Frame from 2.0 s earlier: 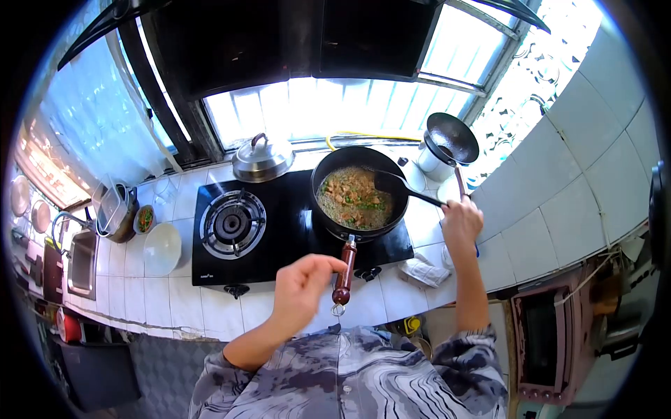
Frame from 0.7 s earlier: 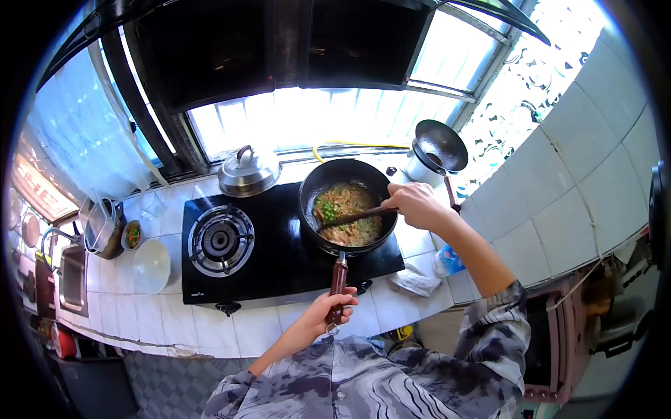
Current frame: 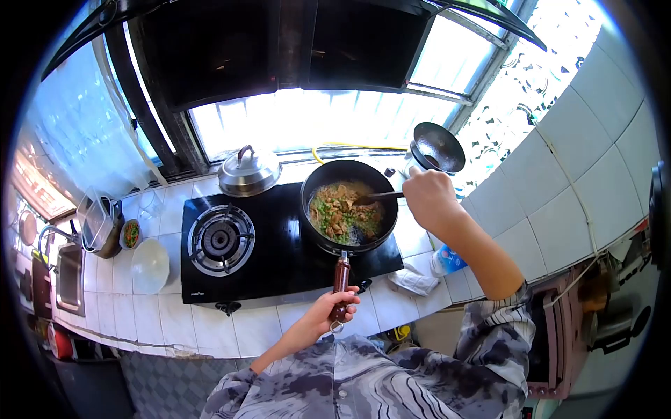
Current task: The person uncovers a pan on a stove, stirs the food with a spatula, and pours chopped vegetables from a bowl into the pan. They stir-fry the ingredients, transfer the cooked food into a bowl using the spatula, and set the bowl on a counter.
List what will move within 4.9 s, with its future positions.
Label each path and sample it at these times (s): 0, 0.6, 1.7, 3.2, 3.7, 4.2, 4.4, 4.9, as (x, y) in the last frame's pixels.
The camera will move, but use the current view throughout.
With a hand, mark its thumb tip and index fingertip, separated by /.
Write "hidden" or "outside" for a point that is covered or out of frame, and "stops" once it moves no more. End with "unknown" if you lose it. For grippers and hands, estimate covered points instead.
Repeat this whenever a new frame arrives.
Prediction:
black spatula: (377, 197) (380, 191) (375, 225) (375, 225) (375, 225) (375, 225) (375, 225) (371, 205)
glass lid with black knob: hidden hidden hidden (395, 134) (415, 139) (434, 144) (441, 146) (439, 148)
left hand: (352, 294)/(356, 290) (347, 289)/(356, 291) (346, 330)/(347, 326) (362, 281)/(364, 290) unknown
right hand: (418, 199)/(418, 196) (401, 213)/(402, 205) (362, 286)/(355, 297) (420, 116)/(424, 116) unknown

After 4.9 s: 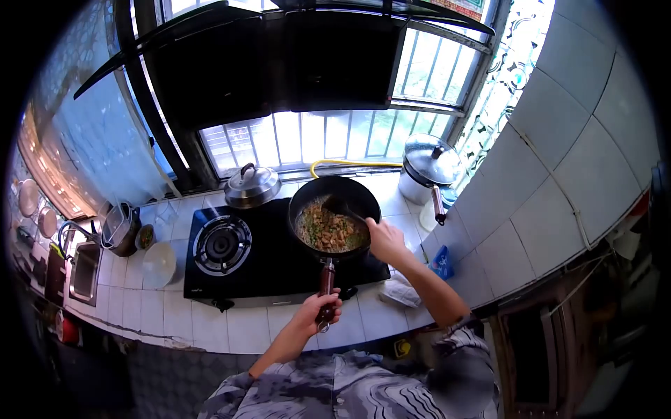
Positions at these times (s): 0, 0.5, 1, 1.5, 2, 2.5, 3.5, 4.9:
black spatula: (350, 214) (372, 233) (356, 225) (353, 206) (341, 209) (353, 225) (281, 262) (339, 226)
small bowl of chopped peppers: (146, 237) (146, 237) (146, 237) (146, 237) (146, 237) (146, 237) (129, 252) (295, 203)
left hand: (333, 295)/(336, 291) (334, 296)/(338, 294) (334, 300)/(336, 298) (333, 300)/(336, 300) (301, 299)/(311, 298) (138, 273)/(138, 271) (130, 264)/(134, 257) (284, 216)/(279, 204)
right hand: (374, 240)/(371, 228) (392, 229)/(393, 229) (368, 220)/(369, 219) (368, 216)/(379, 214) (374, 223)/(369, 214) (375, 263)/(366, 266) (276, 325)/(276, 316) (393, 256)/(385, 244)

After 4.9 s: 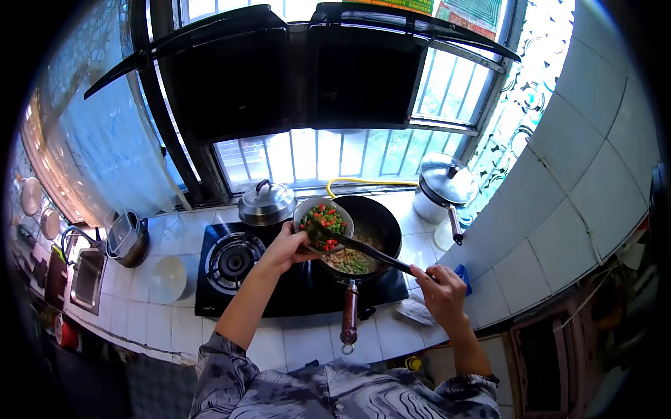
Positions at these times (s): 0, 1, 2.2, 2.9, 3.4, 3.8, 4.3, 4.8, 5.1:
black spatula: (367, 249) (392, 212) (402, 213) (396, 222) (404, 199) (405, 203) (420, 199) (382, 236) (372, 238)
small bowl of chopped peppers: (323, 225) (326, 215) (325, 215) (328, 208) (329, 202) (328, 202) (301, 208) (182, 235) (155, 241)
left hand: (311, 238)/(303, 225) (311, 230)/(303, 211) (311, 227)/(307, 213) (315, 223)/(304, 204) (318, 217)/(307, 201) (320, 214)/(310, 202) (287, 225)/(294, 221) (177, 249)/(180, 243) (153, 255)/(151, 247)
right hand: (423, 279)/(416, 268) (443, 250)/(442, 235) (453, 249)/(451, 235) (458, 235)/(451, 222) (467, 209)/(459, 198) (461, 208)/(454, 201) (475, 222)/(472, 213) (429, 262)/(428, 255) (407, 264)/(413, 260)

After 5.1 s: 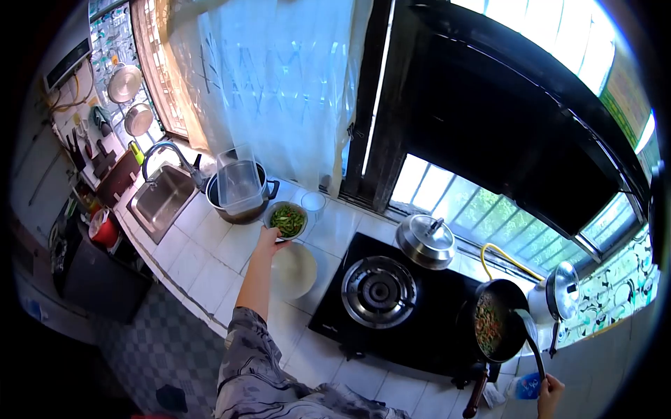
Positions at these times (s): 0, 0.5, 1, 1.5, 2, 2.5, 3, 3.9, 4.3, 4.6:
black wok with red-brown handle: (498, 321) (498, 321) (498, 321) (498, 321) (498, 321) (505, 329) (512, 333) (521, 342) stops
black spatula: (533, 346) (528, 340) (531, 339) (537, 350) (528, 354) (545, 342) (538, 322) (536, 351) (529, 339) (536, 337)
left hand: (280, 236)/(278, 224) (273, 230)/(276, 225) (263, 228)/(264, 226) (358, 372)/(361, 360) (427, 412)/(424, 407) (492, 404)/(490, 391) (487, 403)/(486, 390) outside outside (486, 399)/(485, 397)
right hand: (547, 379)/(548, 376) (542, 375)/(544, 371) (544, 366)/(547, 363) (550, 368)/(552, 363) (543, 365)/(540, 364) (554, 347)/(551, 348) (546, 338)/(544, 334) (546, 358)/(546, 355) (543, 350)/(541, 350) (546, 344)/(544, 342)

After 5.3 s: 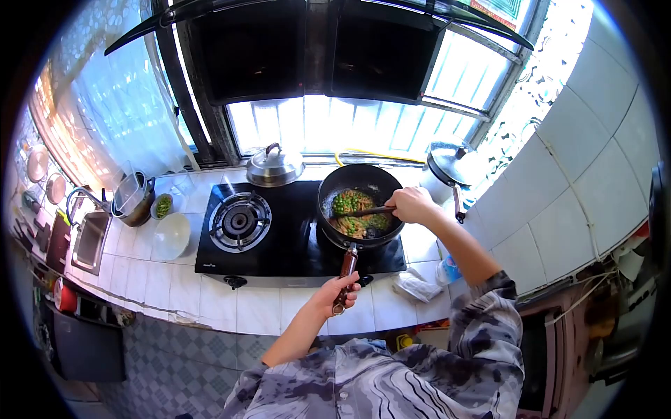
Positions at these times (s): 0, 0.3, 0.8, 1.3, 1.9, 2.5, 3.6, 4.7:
black wok with red-brown handle: (362, 204) (362, 205) (360, 206) (363, 205) (363, 206) (375, 187) (374, 168) (360, 205)
black spatula: (364, 212) (396, 225) (397, 213) (397, 200) (376, 191) (402, 198) (438, 198) (381, 179)
left hand: (356, 277)/(355, 280) (358, 279)/(356, 278) (357, 278)/(356, 278) (359, 270)/(355, 277) (357, 270)/(358, 276) (374, 247)/(366, 254) (371, 242)/(367, 237) (346, 279)/(346, 271)
right hand: (398, 209)/(393, 209) (424, 212)/(423, 211) (414, 212)/(414, 207) (414, 195)/(415, 195) (396, 196)/(393, 196) (454, 200)/(449, 199) (480, 203)/(471, 198) (411, 175)/(410, 173)

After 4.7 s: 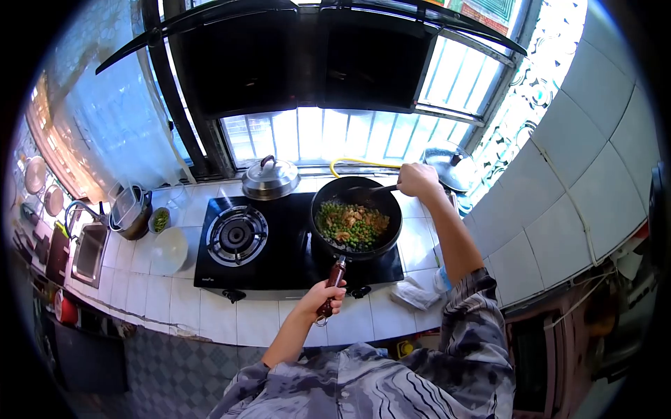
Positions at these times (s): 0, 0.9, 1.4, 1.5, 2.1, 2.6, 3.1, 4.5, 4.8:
black spatula: (375, 191) (385, 213) (373, 225) (379, 229) (386, 243) (386, 243) hidden hidden hidden
left hand: (343, 292)/(343, 284) (359, 289)/(359, 283) (344, 284)/(357, 284) (341, 297)/(354, 295) (364, 393)/(358, 397) outside outside outside outside
right hand: (405, 187)/(405, 184) (408, 214)/(407, 213) (401, 251)/(405, 235) (413, 259)/(423, 243) (430, 401)/(434, 398) outside outside outside outside

